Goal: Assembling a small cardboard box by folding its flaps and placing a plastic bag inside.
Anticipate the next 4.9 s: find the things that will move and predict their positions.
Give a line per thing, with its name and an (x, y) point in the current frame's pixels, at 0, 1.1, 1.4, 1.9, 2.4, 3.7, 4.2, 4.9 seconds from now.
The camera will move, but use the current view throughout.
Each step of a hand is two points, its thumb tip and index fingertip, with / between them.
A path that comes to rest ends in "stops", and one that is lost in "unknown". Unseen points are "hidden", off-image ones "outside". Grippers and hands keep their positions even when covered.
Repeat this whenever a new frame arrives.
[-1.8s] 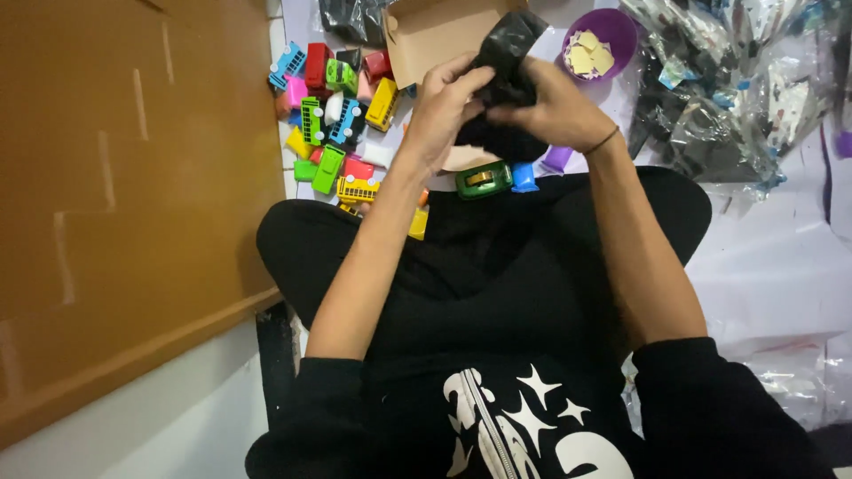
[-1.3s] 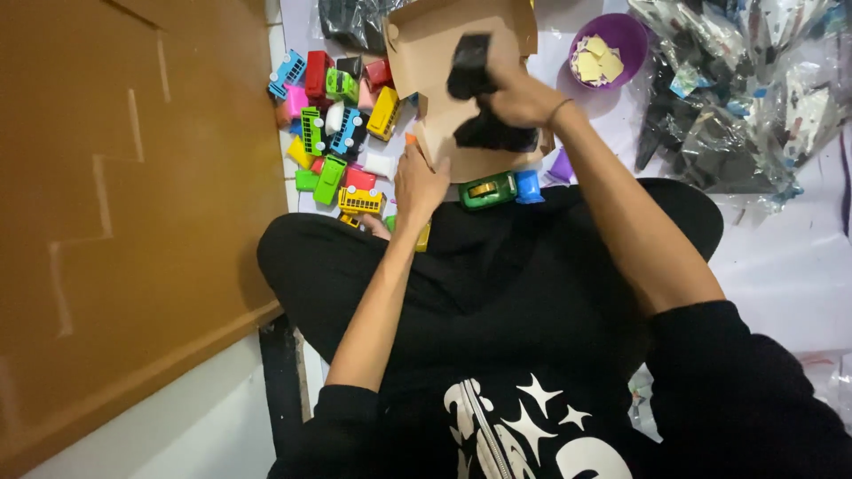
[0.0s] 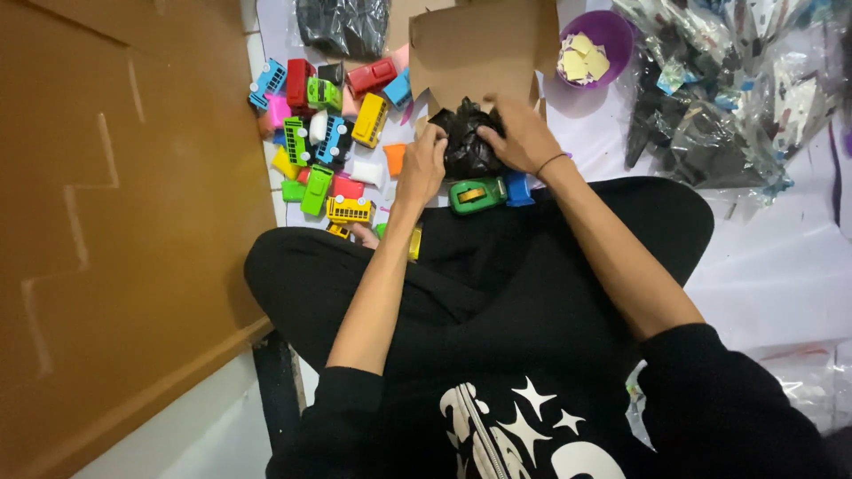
small brown cardboard box: (479, 88) (479, 88) (479, 88) (479, 88) (460, 87) (459, 104) (459, 107) (455, 124)
left hand: (443, 140)/(444, 135) (450, 145)/(432, 114) (444, 147)/(443, 136) (459, 148)/(449, 133) (440, 146)/(434, 138) (409, 93)/(396, 93) (403, 109)/(365, 76) (400, 131)/(400, 128)
right hand: (478, 129)/(483, 96) (464, 181)/(459, 129) (473, 145)/(473, 123) (473, 132)/(484, 115) (509, 101)/(516, 95) (511, 74)/(515, 85) (531, 80)/(533, 34) (520, 115)/(513, 60)

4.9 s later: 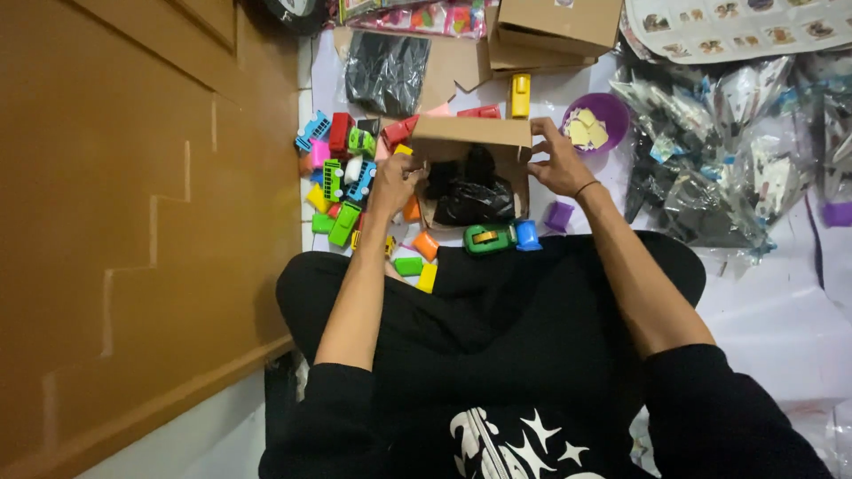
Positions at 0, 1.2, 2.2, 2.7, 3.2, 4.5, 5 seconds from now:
black plastic bag: (471, 193) (471, 193) (471, 193) (471, 193) (471, 193) (487, 178) (483, 185)
small brown cardboard box: (473, 170) (485, 174) (478, 155) (475, 158) (478, 161) (490, 146) (495, 162)
left hand: (421, 177)/(421, 175) (416, 181)/(411, 159) (427, 168)/(422, 149) (435, 164)/(429, 148) (415, 183)/(417, 150) (445, 196)/(432, 193) (395, 194)/(411, 171)
right hand: (527, 170)/(523, 125) (522, 166)/(523, 130) (512, 148)/(519, 123) (507, 156)/(518, 125) (516, 160)/(524, 125) (549, 151)/(546, 102) (546, 200)/(556, 178)

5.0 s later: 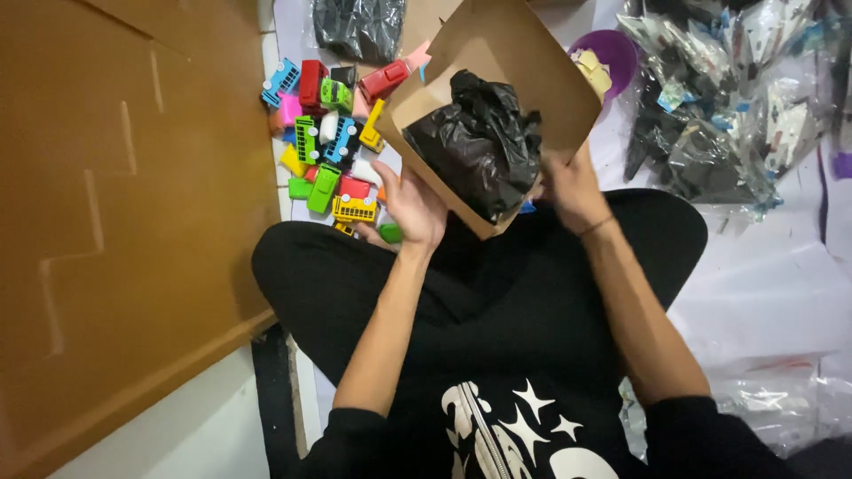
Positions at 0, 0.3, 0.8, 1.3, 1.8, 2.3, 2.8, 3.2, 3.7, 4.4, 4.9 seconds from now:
black plastic bag: (477, 144) (478, 198) (468, 236) (466, 258) (468, 276) hidden hidden hidden hidden hidden hidden
small brown cardboard box: (490, 117) (470, 191) (460, 226) (461, 228) (456, 241) (472, 243) (452, 230) (454, 231) (462, 252) (467, 276) (467, 285)
left hand: (378, 159)/(395, 130) (389, 197)/(420, 174) (384, 185)/(387, 186) (423, 191)/(419, 187) (423, 207)/(383, 214) (474, 226)/(449, 197) (441, 202)/(429, 200) (460, 212)/(432, 193) (467, 252)/(410, 188) (476, 239)/(460, 193) (470, 247)/(464, 218)
right hand: (545, 158)/(557, 132) (492, 248)/(512, 215) (518, 307)/(530, 228) (479, 300)/(468, 253) (524, 275)/(527, 225) (461, 275)/(522, 204) (485, 272)/(497, 196) (521, 231)/(516, 187) (501, 231)/(502, 170) (498, 245)/(491, 188) (515, 215)/(488, 200)

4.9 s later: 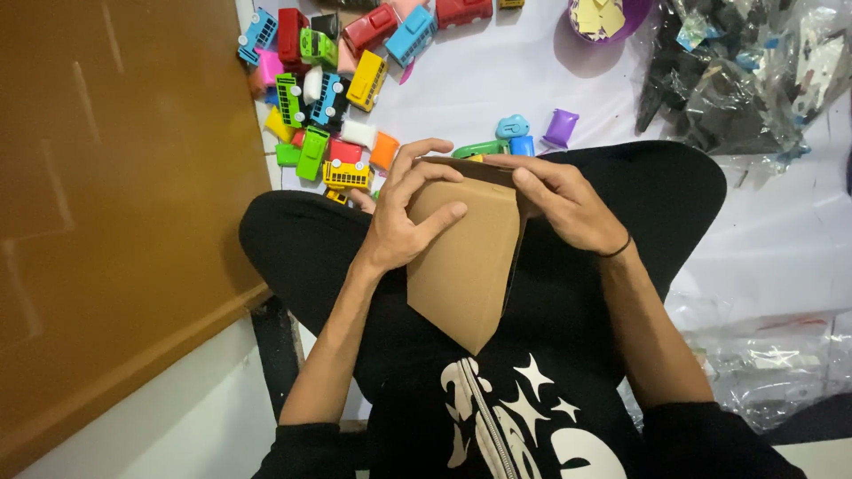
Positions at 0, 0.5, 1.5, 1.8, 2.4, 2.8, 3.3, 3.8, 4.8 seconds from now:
small brown cardboard box: (465, 250) (458, 240) (453, 94) (455, 93) (466, 85) (464, 86) (461, 83) (459, 82) (461, 103)
left hand: (466, 209)/(460, 177) (462, 183)/(409, 129) (383, 78)/(378, 71) (389, 96)/(382, 96) (407, 106)/(411, 117) (413, 99)/(411, 120) (410, 97)/(404, 134) (412, 102)/(404, 137) (492, 56)/(496, 55)
right hand: (517, 172)/(486, 157) (489, 183)/(467, 152) (522, 108)/(519, 130) (493, 118)/(506, 108) (520, 104)/(532, 80) (529, 94)/(533, 81) (524, 85)/(525, 80) (523, 77)/(522, 83) (518, 76)/(517, 79)

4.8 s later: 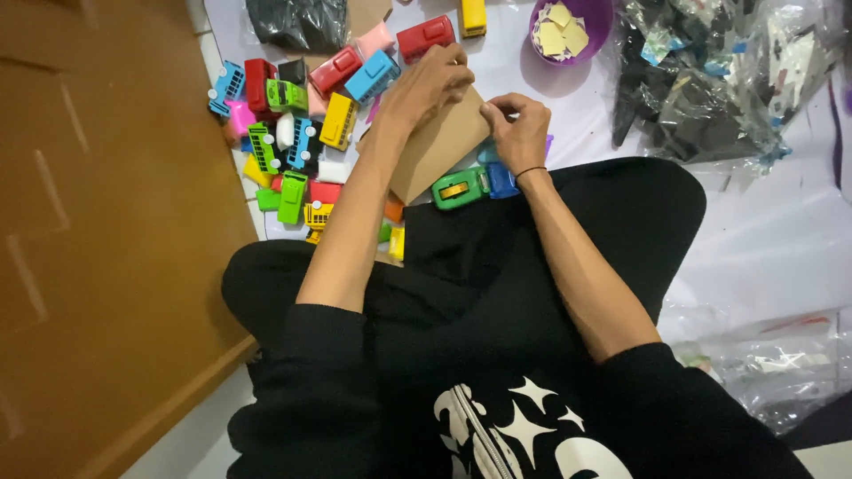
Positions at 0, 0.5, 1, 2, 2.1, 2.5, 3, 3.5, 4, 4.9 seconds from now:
small brown cardboard box: (431, 136) (426, 137) (411, 128) (427, 123) (429, 125) (416, 125) (414, 129) (410, 134) (408, 136) (426, 124)
left hand: (457, 87)/(461, 86) (456, 93)/(461, 82) (413, 60)/(414, 52) (383, 161)/(382, 161) (385, 157)/(387, 167) (477, 169)/(487, 104) (461, 154)/(482, 117) (468, 162)/(481, 126) (462, 166)/(458, 117) (372, 153)/(368, 147)
right hand: (484, 105)/(484, 108) (480, 116)/(484, 113) (471, 62)/(470, 58) (478, 109)/(488, 91) (479, 107)/(486, 90) (483, 101)/(477, 98) (482, 151)/(490, 104) (476, 148)/(477, 119) (468, 136)/(469, 127) (425, 175)/(424, 133)

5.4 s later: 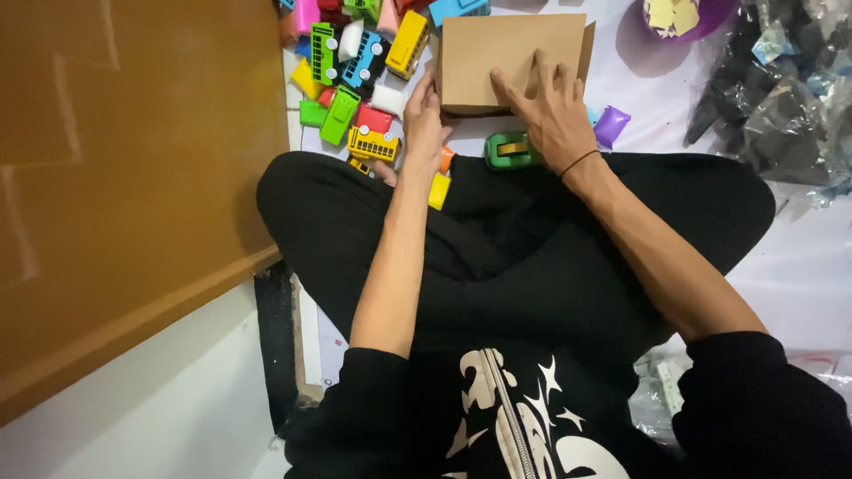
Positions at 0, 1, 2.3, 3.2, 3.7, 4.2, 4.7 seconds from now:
small brown cardboard box: (513, 64) (521, 48) (521, 55) (517, 53) (512, 55) (507, 64) (505, 67)
left hand: (433, 94)/(431, 65) (454, 98)/(446, 70) (457, 69)/(447, 50) (452, 70)/(447, 51) (470, 65)/(448, 52) (465, 82)/(447, 56) (466, 87)/(445, 63)
right hand: (545, 109)/(497, 71) (486, 91)/(441, 74) (588, 69)/(609, 68) (578, 87)/(584, 84) (571, 89)/(581, 72) (567, 85)/(576, 75) (570, 46)/(600, 27)

